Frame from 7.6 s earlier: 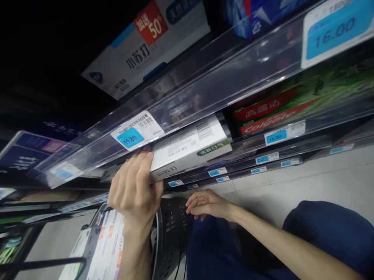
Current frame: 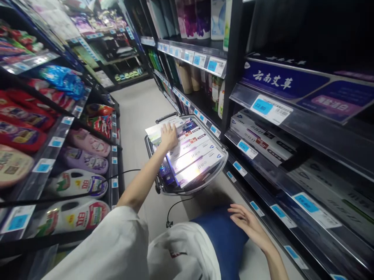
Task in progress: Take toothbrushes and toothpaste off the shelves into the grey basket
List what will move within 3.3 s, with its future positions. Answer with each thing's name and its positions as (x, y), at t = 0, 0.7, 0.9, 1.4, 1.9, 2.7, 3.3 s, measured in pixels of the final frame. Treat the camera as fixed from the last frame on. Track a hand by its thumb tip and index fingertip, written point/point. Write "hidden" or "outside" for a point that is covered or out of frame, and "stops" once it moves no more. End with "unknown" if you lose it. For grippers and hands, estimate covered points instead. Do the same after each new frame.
white and green toothpaste box: (165, 129) (188, 135) (242, 182) (280, 213) (299, 235) (284, 222) (295, 228)
left hand: (178, 137)/(177, 125) (186, 142)/(188, 127) (225, 183)/(246, 175) (286, 230)/(281, 202) (284, 230)/(287, 221) (272, 230)/(288, 206) (283, 230)/(293, 216)
right hand: (233, 215)/(231, 206) (226, 217)/(226, 206) (231, 218)/(232, 206) (263, 236)/(284, 228) outside/(326, 269) (290, 259)/(318, 256) (338, 271)/(315, 260)

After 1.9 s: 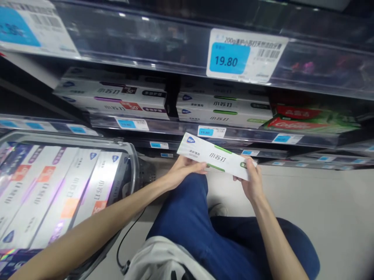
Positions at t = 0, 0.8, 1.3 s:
white and green toothpaste box: (216, 157) (204, 160) (212, 156)
left hand: (207, 165)/(208, 155) (202, 174)/(202, 143) (206, 167)/(208, 148)
right hand: (247, 160)/(238, 159) (222, 177)/(230, 159) (240, 156)/(232, 160)

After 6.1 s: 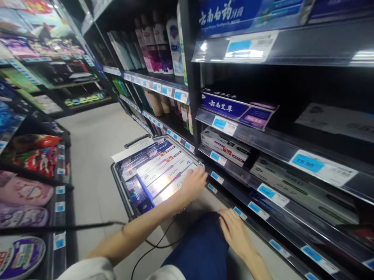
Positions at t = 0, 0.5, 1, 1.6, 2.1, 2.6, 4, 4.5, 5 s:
white and purple toothpaste box: (174, 185) (173, 193) (198, 180) (232, 196) (225, 194) (222, 188) (224, 191) (219, 193) (211, 196)
left hand: (206, 184)/(207, 179) (195, 180)/(200, 172) (211, 194)/(218, 190) (218, 170)/(224, 167) (205, 170)/(209, 174) unknown
right hand: (224, 221)/(217, 215) (219, 227)/(215, 229) (211, 230)/(210, 213) (231, 216)/(238, 207) (248, 206)/(243, 202) (234, 208)/(241, 200) (240, 201)/(239, 203) (229, 212)/(232, 207) (230, 218)/(233, 204)

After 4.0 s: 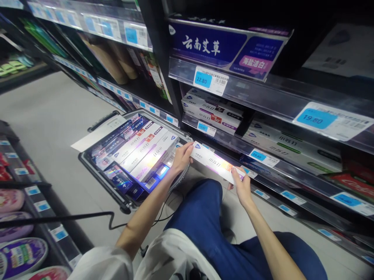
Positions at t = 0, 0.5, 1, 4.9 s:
white and purple toothpaste box: (216, 163) (212, 166) (208, 171) hidden
left hand: (193, 145)/(198, 144) (195, 146)/(198, 141) (186, 143)/(200, 146) (213, 164)/(209, 167)
right hand: (233, 169)/(231, 171) (223, 180)/(225, 175) (223, 186)/(225, 173) (156, 158)/(148, 158)

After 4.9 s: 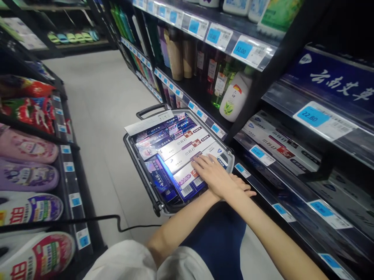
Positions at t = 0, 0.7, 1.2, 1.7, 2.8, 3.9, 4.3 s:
white and purple toothpaste box: (198, 166) (269, 236) (278, 233) (280, 213) (268, 192) (270, 190) (265, 191)
right hand: (202, 169)/(193, 166) (268, 232)/(267, 225) (280, 239)/(276, 238) (304, 225)/(276, 211) (285, 214)/(287, 203) (289, 209)/(290, 203) (284, 205)/(272, 202)

